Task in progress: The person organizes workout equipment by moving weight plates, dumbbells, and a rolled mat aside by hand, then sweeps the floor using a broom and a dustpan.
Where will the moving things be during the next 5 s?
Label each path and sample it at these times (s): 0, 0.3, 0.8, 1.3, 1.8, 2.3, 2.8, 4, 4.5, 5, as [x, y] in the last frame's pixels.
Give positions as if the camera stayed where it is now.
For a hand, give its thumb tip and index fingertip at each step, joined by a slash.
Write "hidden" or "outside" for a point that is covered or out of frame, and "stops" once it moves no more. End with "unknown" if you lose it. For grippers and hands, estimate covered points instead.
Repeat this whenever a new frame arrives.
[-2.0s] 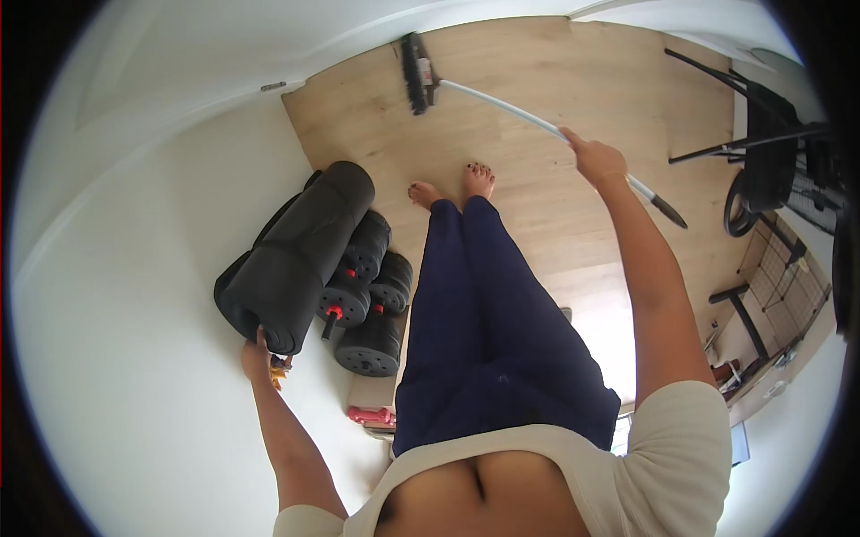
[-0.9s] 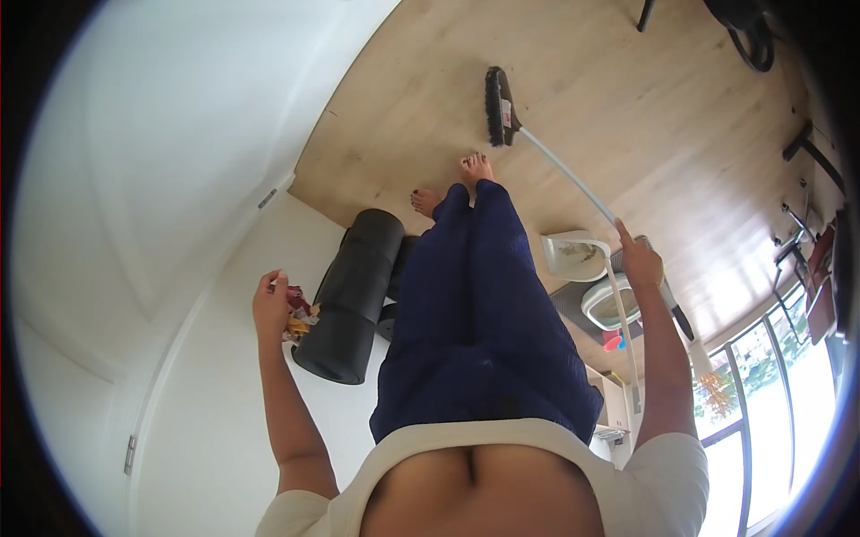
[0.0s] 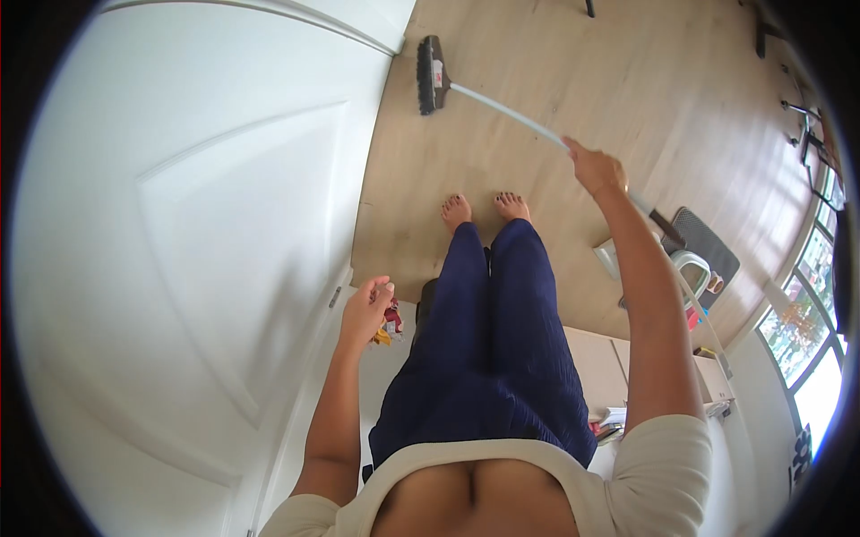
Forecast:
broom with white handle and black bristles: [529, 124] [555, 183] [563, 221] [509, 112] [581, 204] [590, 92] [641, 29] [591, 70] [588, 167] [610, 52]
bunch of crumpled red and yellow wrappers: [388, 324] [369, 282] [375, 278] [393, 277] [391, 268] [403, 297] [397, 300] [385, 292] [406, 279] [447, 273]
left hand: [387, 285]/[385, 281] [366, 254]/[367, 251] [374, 243]/[374, 245] [390, 243]/[390, 242] [378, 230]/[379, 229] [400, 256]/[399, 245] [401, 252]/[398, 244] [388, 246]/[388, 243] [391, 242]/[398, 229] [443, 250]/[448, 238]
right hand: [576, 157]/[568, 144] [588, 238]/[585, 220] [587, 274]/[587, 256] [537, 145]/[527, 126] [609, 269]/[609, 250] [622, 154]/[612, 131] [656, 117]/[652, 98] [621, 161]/[622, 135] [598, 267]/[608, 238] [620, 158]/[628, 132]

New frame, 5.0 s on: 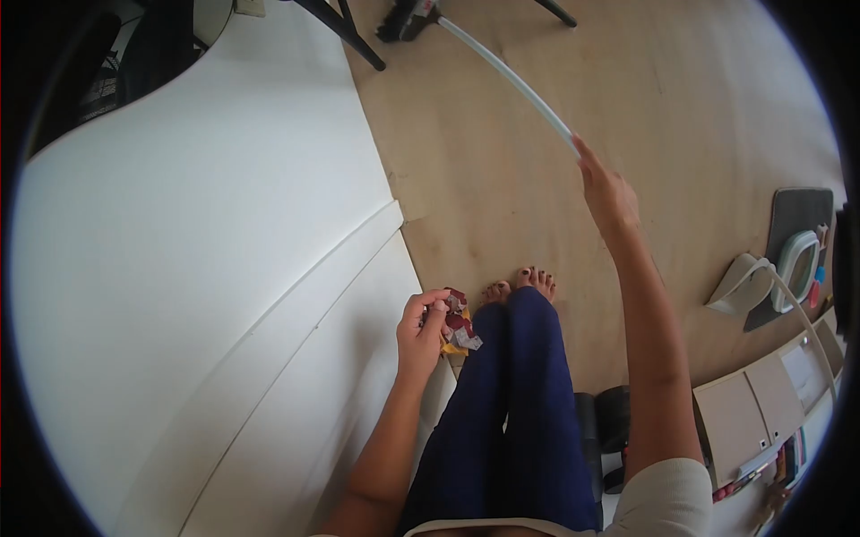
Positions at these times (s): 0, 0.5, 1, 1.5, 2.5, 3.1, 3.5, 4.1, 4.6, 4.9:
broom with white handle and black bristles: [527, 91] [486, 74] [555, 68] [647, 308] [628, 378] [690, 397] [676, 288] [722, 195] [693, 155] [753, 143]
bunch of crumpled red and yellow wrappers: [457, 325] [462, 307] [500, 302] [448, 381] [408, 426] [412, 423] [526, 375] [750, 154] [602, 45] outside
left hand: [447, 308]/[452, 299] [446, 285]/[450, 276] [484, 269]/[488, 264] [441, 337]/[450, 329] [389, 387]/[401, 376] [394, 377]/[407, 365] [545, 275]/[542, 247] [751, 41]/[720, 75] outside unknown
right hand: [593, 174]/[587, 146] [529, 136]/[519, 110] [572, 123]/[567, 100] [645, 404]/[659, 378] [657, 448]/[653, 422] [710, 468]/[711, 443] [701, 348]/[696, 321] [737, 288]/[735, 260] [709, 272]/[714, 235] [782, 262]/[783, 222]

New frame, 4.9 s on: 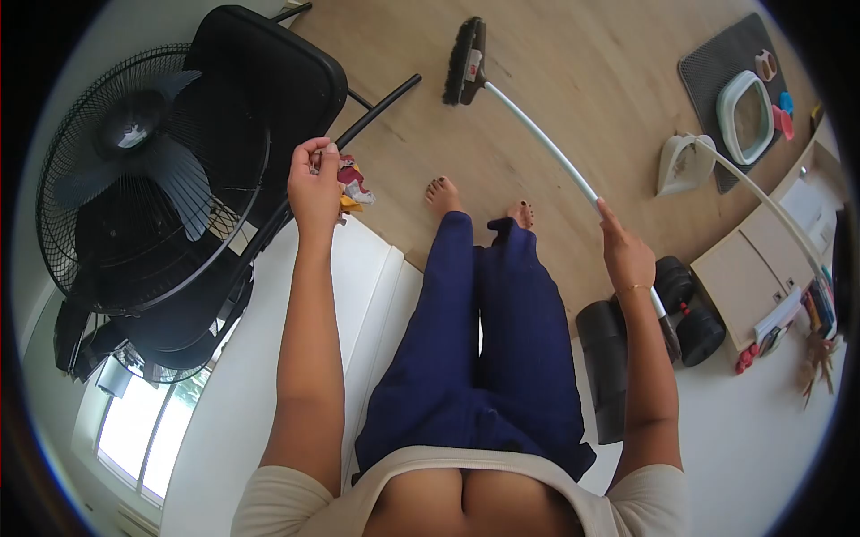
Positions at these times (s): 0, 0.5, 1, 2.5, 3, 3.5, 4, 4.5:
broom with white handle and black bristles: [556, 153] [504, 22] [536, 40] [567, 57] [507, 47] [591, 217] outside [618, 157]
bunch of crumpled red and yellow wrappers: [352, 187] [325, 114] stops
left hand: [336, 143]/[332, 143] [327, 57]/[280, 54] [328, 57]/[280, 54] [327, 56]/[278, 48] [333, 58]/[281, 49] [334, 54]/[281, 46] [332, 57]/[281, 48] [328, 57]/[281, 46]
right hand: [604, 225]/[599, 196] [577, 42]/[551, 28] [627, 102]/[609, 73] [601, 137]/[601, 117] [538, 114]/[526, 84] [594, 294]/[601, 270] outside [618, 233]/[628, 219]

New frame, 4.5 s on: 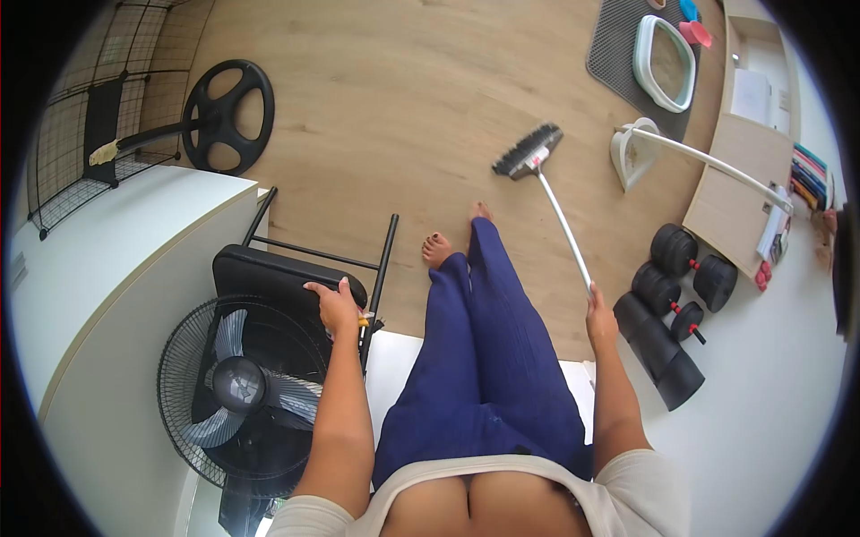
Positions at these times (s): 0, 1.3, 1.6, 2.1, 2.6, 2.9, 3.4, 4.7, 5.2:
broom with white handle and black bristles: [568, 235] outside [571, 23] [584, 124] outside outside [563, 63] outside [564, 62]
bunch of crumpled red and yellow wrappers: [364, 320] [324, 101] [337, 60] outside outside outside outside hidden hidden
left hand: [343, 282]/[303, 285] [298, 78]/[298, 84] [317, 29]/[316, 35] outside outside outside outside unknown
right hand: [589, 294]/[593, 277] [437, 5]/outside [616, 84]/[610, 65] [618, 223]/[619, 200] outside outside [581, 110]/[585, 113] outside [545, 100]/[552, 103]

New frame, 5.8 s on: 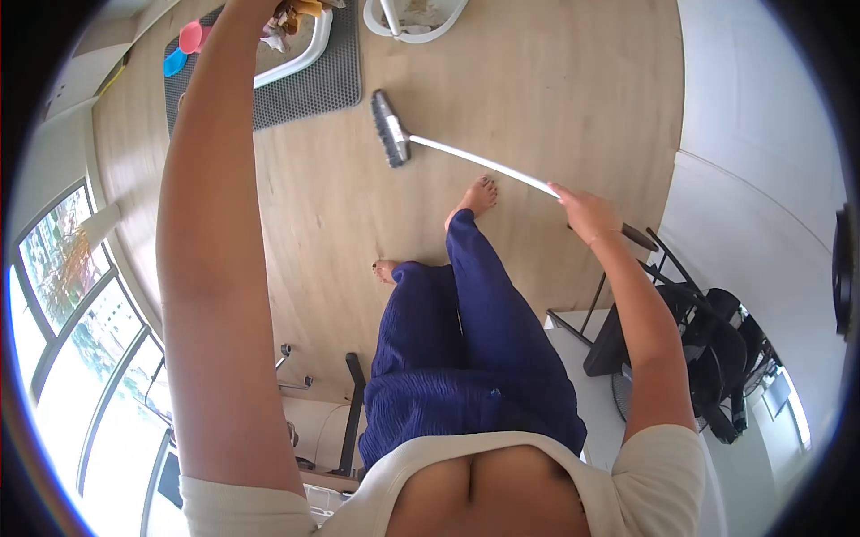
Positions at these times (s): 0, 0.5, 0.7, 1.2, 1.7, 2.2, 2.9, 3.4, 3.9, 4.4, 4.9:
broom with white handle and black bristles: [497, 166] [526, 120] [517, 86] [526, 70] [554, 70] outside outside [518, 2] outside outside [481, 14]
white long-handled dustpan: [413, 15] [419, 5] outside outside outside outside [362, 36] [386, 52] [387, 53] [377, 60] [394, 54]
bunch of crumpled red and yellow wrappers: [293, 19] outside outside hidden hidden hidden [180, 67] [252, 35] outside [254, 25] outside
right hand: [572, 201]/[559, 186] [586, 151]/[571, 137] [583, 124]/[570, 112] [600, 127]/[588, 109] [610, 128]/[603, 116] [520, 0]/outside outside [574, 53]/[571, 45] outside outside [520, 67]/[521, 59]

